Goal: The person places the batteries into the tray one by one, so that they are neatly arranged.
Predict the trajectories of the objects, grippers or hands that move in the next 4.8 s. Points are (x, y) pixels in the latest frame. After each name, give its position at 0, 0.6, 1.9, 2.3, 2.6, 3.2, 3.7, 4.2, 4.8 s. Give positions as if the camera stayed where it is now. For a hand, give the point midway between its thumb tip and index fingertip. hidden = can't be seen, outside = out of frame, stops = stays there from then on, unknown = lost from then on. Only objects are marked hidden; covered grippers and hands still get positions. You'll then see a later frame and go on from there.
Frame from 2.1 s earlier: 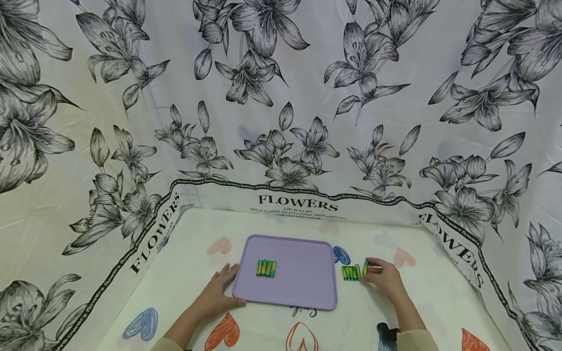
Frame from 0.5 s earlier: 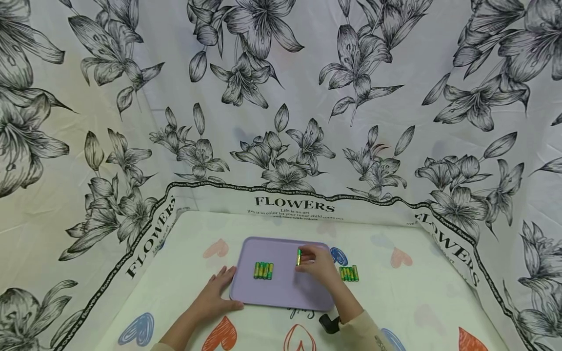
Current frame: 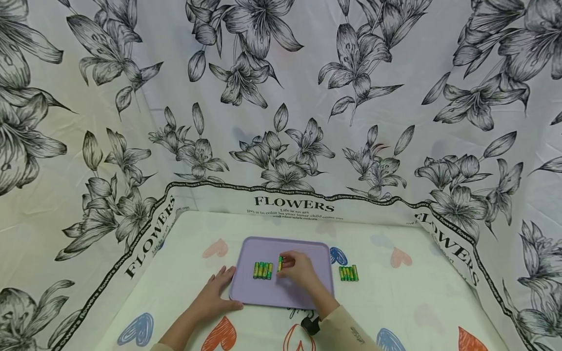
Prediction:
green and gold battery: (356, 273) (356, 273) (356, 273) (356, 273) (356, 273) (356, 273) (355, 273) (357, 272) (345, 264)
right hand: (271, 267) (267, 274) (297, 254) (316, 257) (331, 260) (348, 272) (349, 276) (352, 276) (340, 268)

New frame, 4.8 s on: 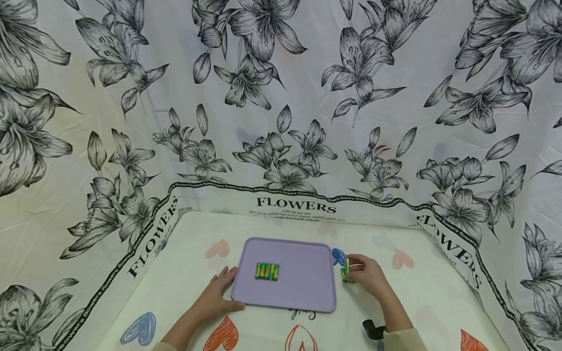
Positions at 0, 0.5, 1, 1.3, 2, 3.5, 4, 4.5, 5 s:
green and gold battery: (347, 265) (325, 263) (300, 263) (288, 268) (281, 272) stops
right hand: (342, 269) (318, 266) (293, 267) (281, 272) (273, 276) (323, 260) (344, 269) (347, 277) (350, 278)

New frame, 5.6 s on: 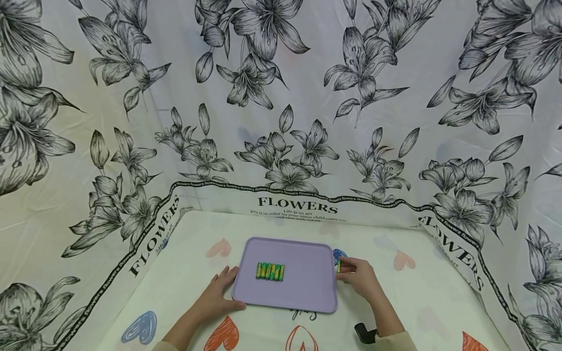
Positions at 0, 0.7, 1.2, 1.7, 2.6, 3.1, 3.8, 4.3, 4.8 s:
green and gold battery: (338, 266) (294, 270) (285, 273) stops
green and gold battery: (351, 276) (351, 276) (351, 276) (351, 276) (351, 276) (351, 276) (351, 271) (333, 264) (308, 267)
right hand: (333, 270) (287, 273) (278, 277) (280, 275) (336, 266) (345, 279) (346, 273) (326, 266) (302, 269)

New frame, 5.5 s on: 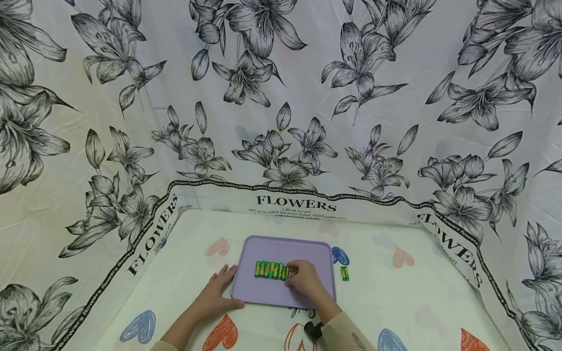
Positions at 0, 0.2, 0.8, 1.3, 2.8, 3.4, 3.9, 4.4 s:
green and gold battery: (347, 274) (347, 274) (347, 274) hidden (347, 268) (318, 264) (292, 272) (291, 273)
right hand: (279, 277) (279, 277) (294, 262) (332, 262) (341, 270) (311, 267) (285, 274) (282, 276)

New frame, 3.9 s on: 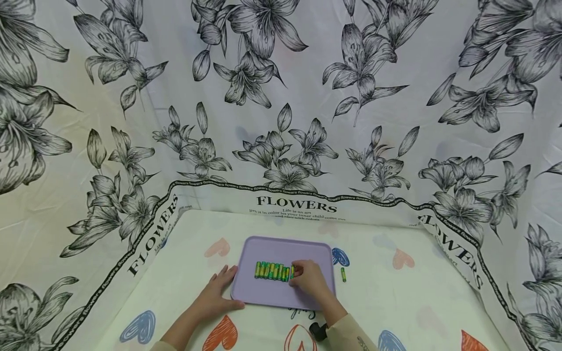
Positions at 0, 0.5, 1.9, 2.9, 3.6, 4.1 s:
green and gold battery: (343, 275) (343, 275) (343, 275) (335, 265) (301, 271) (295, 274)
right hand: (285, 275) (282, 277) (336, 274) (329, 269) (295, 273) (287, 276)

